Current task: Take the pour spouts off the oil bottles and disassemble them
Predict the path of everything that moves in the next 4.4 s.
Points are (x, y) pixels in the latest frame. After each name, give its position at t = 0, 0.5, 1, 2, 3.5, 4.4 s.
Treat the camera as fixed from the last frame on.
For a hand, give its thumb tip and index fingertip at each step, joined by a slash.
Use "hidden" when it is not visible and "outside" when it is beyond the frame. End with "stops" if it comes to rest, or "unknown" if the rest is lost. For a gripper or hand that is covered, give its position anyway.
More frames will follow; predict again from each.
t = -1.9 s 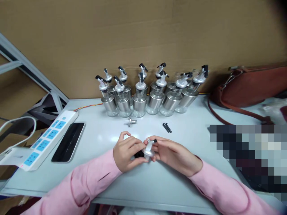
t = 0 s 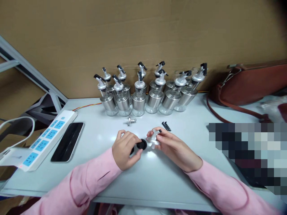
silver pour spout: (154, 140) (154, 140) (157, 140) (150, 139) (145, 142) (145, 145)
black ribbed rubber stopper: (142, 145) (142, 142) (145, 144) (146, 146) (145, 149) (144, 152)
small black spout cap: (160, 131) (159, 133) (160, 131) (159, 133) (149, 134) hidden
left hand: (140, 148)/(141, 144) (143, 149)/(140, 143) (141, 147)/(143, 146) (142, 149)/(143, 147) (143, 153)/(145, 139) (146, 157)/(146, 146)
right hand: (155, 136)/(152, 135) (156, 136)/(153, 135) (157, 135)/(154, 137) (154, 137)/(151, 137) (148, 155)/(143, 142) (149, 157)/(147, 150)

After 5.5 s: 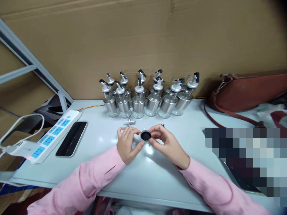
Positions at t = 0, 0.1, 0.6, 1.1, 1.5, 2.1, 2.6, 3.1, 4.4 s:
silver pour spout: (145, 131) (145, 133) (143, 140) (143, 146) (145, 140) (145, 142) stops
black ribbed rubber stopper: (146, 136) (146, 137) (144, 146) (144, 151) (146, 146) (144, 149) (144, 151) (140, 148) (140, 148)
black plastic spout lever: (161, 128) (161, 128) (161, 128) (161, 128) (161, 128) (161, 128) (158, 132) (159, 133) (148, 137)
left hand: (144, 140)/(142, 134) (144, 142)/(142, 137) (141, 149)/(141, 143) (141, 155)/(137, 152) (142, 148)/(141, 144) (144, 149)/(147, 143) (143, 150)/(148, 147) (140, 150)/(146, 146) (143, 149)/(147, 132)
right hand: (149, 141)/(149, 133) (148, 141)/(150, 134) (148, 150)/(144, 141) (150, 156)/(144, 149) (150, 150)/(146, 143) (153, 140)/(152, 138) (159, 134)/(158, 136) (162, 135)/(163, 137) (146, 145)/(153, 144)

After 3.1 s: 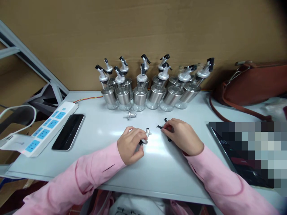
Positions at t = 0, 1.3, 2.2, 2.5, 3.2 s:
silver pour spout: (146, 137) (146, 139) (144, 142) (145, 145) (146, 147)
black ribbed rubber stopper: (141, 143) (142, 143) (141, 147) (141, 150) (141, 152)
black plastic spout lever: (161, 127) (150, 131) (149, 134) (151, 138) (152, 138)
left hand: (141, 145)/(148, 141) (144, 144)/(149, 127) (145, 148)/(149, 129) (145, 151)/(151, 132) (145, 152)/(154, 131)
right hand: (164, 129)/(165, 130) (148, 140)/(155, 139) (152, 138)/(144, 139) (152, 143)/(145, 143) (150, 145)/(145, 145)

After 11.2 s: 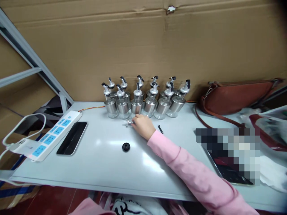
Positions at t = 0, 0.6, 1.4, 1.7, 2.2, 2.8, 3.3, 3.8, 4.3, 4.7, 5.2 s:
silver pour spout: (130, 122) (147, 126) (146, 138) (145, 137) (144, 138) (143, 137) (144, 136) (146, 139) (153, 131) (152, 132) (150, 133)
black ribbed rubber stopper: (126, 147) (126, 147) (126, 147) (126, 147) (126, 147) (126, 147) (126, 147) (126, 147) (126, 147) (131, 141) (141, 132)
small black spout cap: hidden (163, 144) (162, 143) (162, 143) (149, 136) (149, 130) (150, 130) (151, 132) (157, 124) (155, 126) (153, 129)
right hand: (132, 124)/(133, 123) (149, 125)/(149, 124) (148, 136)/(147, 136) (161, 141)/(158, 140) (150, 137)/(147, 137) (151, 128)/(148, 131) (150, 129)/(143, 129) (151, 133)/(146, 134) (157, 125)/(155, 130) (155, 126)/(152, 130) (153, 129)/(149, 131)

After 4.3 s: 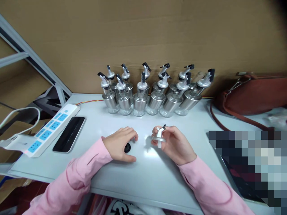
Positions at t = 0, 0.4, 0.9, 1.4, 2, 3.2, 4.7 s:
silver pour spout: (159, 137) (158, 138) (155, 140) (154, 140) (157, 137) (157, 127) (150, 133)
black ribbed rubber stopper: (127, 148) (132, 142) (143, 134) (145, 135) (144, 133) (146, 136) (145, 138)
small black spout cap: (164, 127) (162, 129) (159, 133) (158, 136) (161, 132) (167, 125) (160, 130)
left hand: (135, 159)/(136, 142) (136, 145)/(136, 144) (141, 141)/(142, 135) (143, 137)/(142, 133) (144, 138)/(140, 132) (142, 140)/(142, 137) (142, 141)/(142, 133)
right hand: (163, 127)/(162, 134) (162, 129)/(157, 133) (159, 132)/(154, 134) (158, 134)/(153, 135) (161, 131)/(156, 133) (166, 124)/(162, 123) (160, 127)/(154, 128)

